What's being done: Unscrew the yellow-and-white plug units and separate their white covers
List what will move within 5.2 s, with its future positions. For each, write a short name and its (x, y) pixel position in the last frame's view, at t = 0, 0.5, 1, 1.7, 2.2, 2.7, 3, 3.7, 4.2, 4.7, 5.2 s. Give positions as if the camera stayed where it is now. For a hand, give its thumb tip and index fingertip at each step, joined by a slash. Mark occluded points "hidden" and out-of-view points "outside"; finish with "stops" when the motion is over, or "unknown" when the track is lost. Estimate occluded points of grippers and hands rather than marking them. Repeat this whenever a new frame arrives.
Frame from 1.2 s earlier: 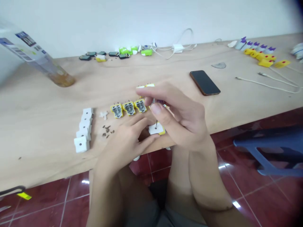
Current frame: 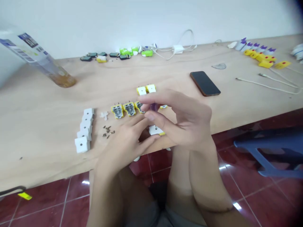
purple-handled screwdriver: (154, 110) (155, 110) (158, 112) (155, 109) (158, 112) (190, 91) (175, 109) (161, 125) (161, 125) (161, 125) (200, 101)
yellow plug unit: (158, 131) (158, 130) (158, 129) (158, 131) (158, 130) (157, 130) (147, 134) (150, 133) (149, 132) (150, 132) (150, 136)
white plug cover: (155, 130) (156, 130) (156, 129) (156, 129) (156, 129) (155, 129) (143, 132) (73, 162) (75, 160) (77, 158) (80, 156)
left hand: (155, 132)/(156, 125) (157, 133)/(158, 123) (156, 132)/(158, 123) (155, 132)/(157, 123) (156, 132)/(157, 122) (153, 133)/(155, 126) (144, 137)/(146, 126) (82, 162)/(69, 157) unknown
right hand: (156, 114)/(139, 100) (154, 112)/(138, 98) (155, 113)/(142, 94) (155, 115)/(141, 104) (157, 108)/(139, 92) (174, 98)/(162, 80) (152, 143)/(137, 123) (156, 135)/(153, 131) (156, 135)/(152, 129) (156, 134)/(151, 127) (192, 110)/(179, 88)

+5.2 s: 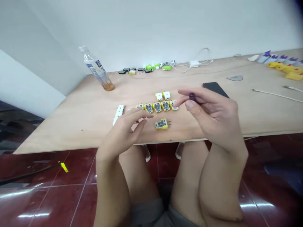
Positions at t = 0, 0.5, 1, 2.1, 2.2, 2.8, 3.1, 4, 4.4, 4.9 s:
purple-handled screwdriver: (192, 98) (189, 94) (177, 99) (174, 103) (173, 105) (169, 103) (166, 105) (165, 111) (170, 117) (169, 117)
left hand: (145, 121)/(152, 119) (154, 131)/(169, 119) (162, 130)/(164, 122) (152, 127)/(161, 129) (153, 127)/(161, 129) (157, 128)/(161, 130) (161, 129)/(161, 130) (161, 131)/(161, 132) (161, 129)/(160, 133) (161, 128)/(160, 131)
right hand: (187, 103)/(180, 91) (190, 91)/(187, 83) (172, 98)/(177, 90) (173, 96)/(174, 91) (170, 98)/(172, 94) (164, 102)/(165, 99) (161, 104)/(162, 103) (161, 114)/(167, 119) (172, 114)/(183, 119) (169, 118)/(174, 123)

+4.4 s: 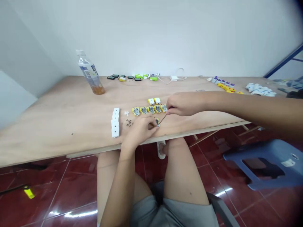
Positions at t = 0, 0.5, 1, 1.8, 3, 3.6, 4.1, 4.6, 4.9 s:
purple-handled screwdriver: (166, 115) (165, 115) (164, 112) (164, 111) (163, 111) hidden hidden (159, 114) (159, 114)
right hand: (167, 113)/(175, 116) (165, 116)/(168, 120) (161, 113)/(160, 117) (163, 116)/(159, 115) (158, 118)/(165, 117) unknown

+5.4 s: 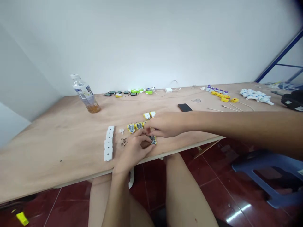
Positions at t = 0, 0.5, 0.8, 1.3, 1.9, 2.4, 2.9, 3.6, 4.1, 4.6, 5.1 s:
purple-handled screwdriver: (156, 130) (157, 130) (156, 130) (161, 123) (164, 141) (163, 135) (132, 142) (133, 145) (133, 144) (142, 126) (169, 148)
left hand: (154, 143)/(153, 146) (154, 143)/(154, 145) (155, 143)/(155, 144) (154, 142)/(155, 144) (153, 141)/(156, 144) (122, 136)/(123, 137) (118, 139)/(120, 142) (121, 142)/(123, 143) (120, 142)/(123, 144) (117, 138)/(118, 141) (115, 133)/(116, 135)
right hand: (153, 134)/(153, 138) (154, 134)/(153, 138) (155, 134)/(152, 137) (156, 129)/(159, 129) (158, 144)/(149, 134) (151, 139)/(146, 131) (121, 139)/(119, 140) (125, 142)/(124, 144) (124, 143)/(124, 143) (132, 123)/(136, 129) (162, 144)/(155, 141)

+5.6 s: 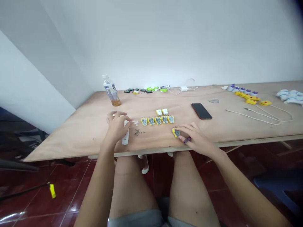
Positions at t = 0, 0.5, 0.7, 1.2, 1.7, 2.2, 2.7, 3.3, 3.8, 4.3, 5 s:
purple-handled screwdriver: (187, 140) (184, 136) (180, 132) (153, 109) (160, 106) (160, 108) (163, 116) (169, 117) (177, 120) (177, 120) (178, 117)
yellow plug unit: (176, 132) (174, 133) (171, 128) (148, 110) (151, 113) stops
yellow plug unit: (159, 112) (159, 112) (159, 112) (159, 112) (159, 112) (157, 111) (159, 119) (160, 133) stops
left hand: (131, 121)/(131, 123) (132, 111)/(132, 112) (124, 101)/(123, 103) (118, 104)/(117, 106) (119, 105)/(119, 106) (119, 105)/(119, 106) (119, 105)/(119, 106) (121, 105)/(119, 109) (147, 125)/(143, 121) (148, 125)/(146, 122) (144, 113)/(134, 116)
right hand: (180, 136)/(174, 130) (177, 137)/(172, 129) (172, 131)/(168, 124) (150, 113)/(147, 110) (158, 110)/(155, 111) (159, 114)/(155, 114) (159, 120)/(153, 117) (164, 117)/(165, 121) (170, 121)/(167, 115) (169, 122)/(168, 115) (170, 117)/(169, 112)

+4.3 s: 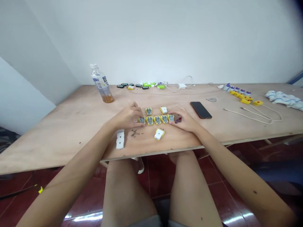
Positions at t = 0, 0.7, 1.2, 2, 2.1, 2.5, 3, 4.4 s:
purple-handled screwdriver: (178, 120) (179, 117) (187, 105) (169, 116) (169, 117) hidden hidden (157, 121)
left hand: (146, 125)/(143, 122) (142, 112)/(130, 116) (116, 112)/(112, 135) (159, 138)/(154, 137) (158, 138)/(155, 136) (158, 136)/(156, 136) (157, 139)/(154, 146) (156, 140)/(155, 149)
right hand: (169, 122)/(167, 114) (171, 116)/(169, 111) (197, 94)/(182, 104) (176, 102)/(171, 122) (173, 104)/(168, 123) (160, 112)/(158, 126) (161, 108)/(162, 123) (154, 122)/(148, 121)

